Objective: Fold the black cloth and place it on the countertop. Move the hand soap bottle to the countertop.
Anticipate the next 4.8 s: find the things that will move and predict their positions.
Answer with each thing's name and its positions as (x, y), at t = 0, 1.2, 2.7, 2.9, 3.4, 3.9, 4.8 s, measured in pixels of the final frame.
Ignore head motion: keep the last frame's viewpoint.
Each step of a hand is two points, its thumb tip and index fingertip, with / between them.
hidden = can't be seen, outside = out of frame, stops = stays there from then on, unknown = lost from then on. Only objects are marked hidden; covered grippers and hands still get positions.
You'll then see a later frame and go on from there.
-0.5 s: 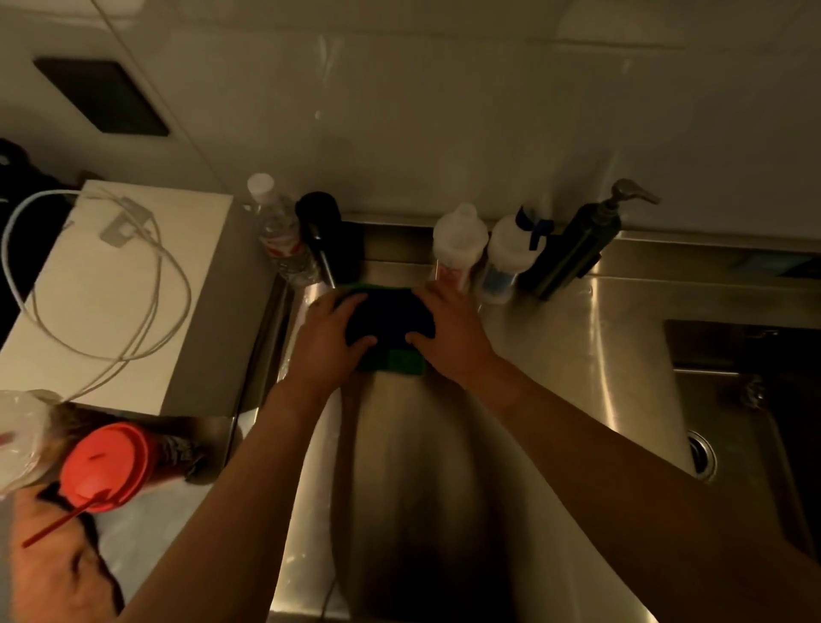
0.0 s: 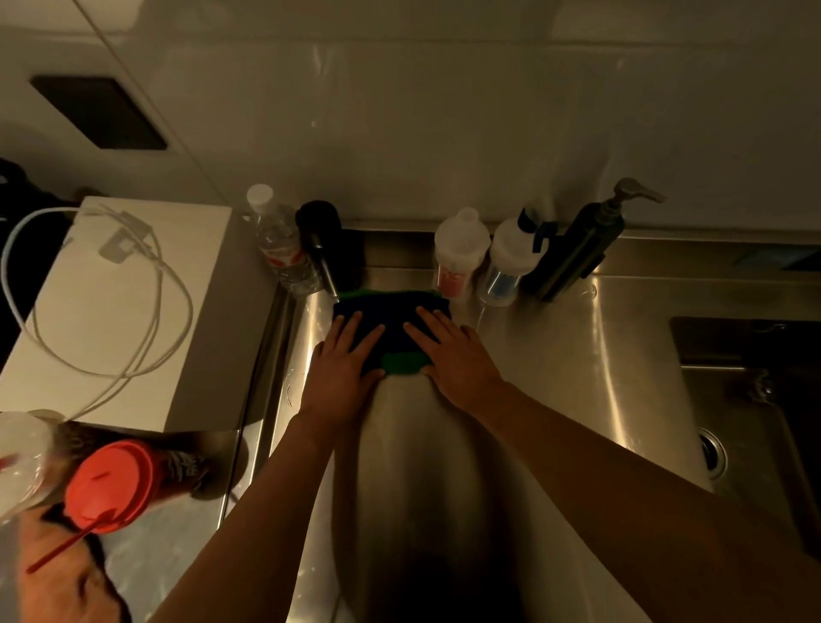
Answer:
left hand: (382, 370)/(378, 323) outside outside outside outside outside outside

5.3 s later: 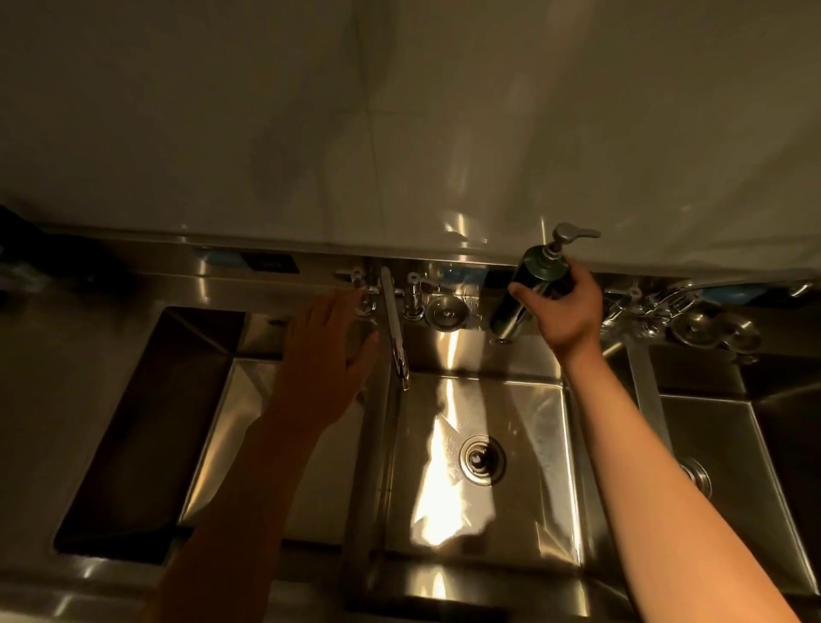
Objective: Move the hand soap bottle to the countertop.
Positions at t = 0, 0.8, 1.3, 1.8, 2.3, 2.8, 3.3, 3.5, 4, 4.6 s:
dark green pump soap bottle: (532, 289) (310, 263) hidden hidden outside outside outside outside outside (29, 244)
left hand: (373, 332)/(359, 295) (53, 335)/outside unknown
right hand: (511, 289)/(539, 263) (225, 214)/(291, 90) unknown

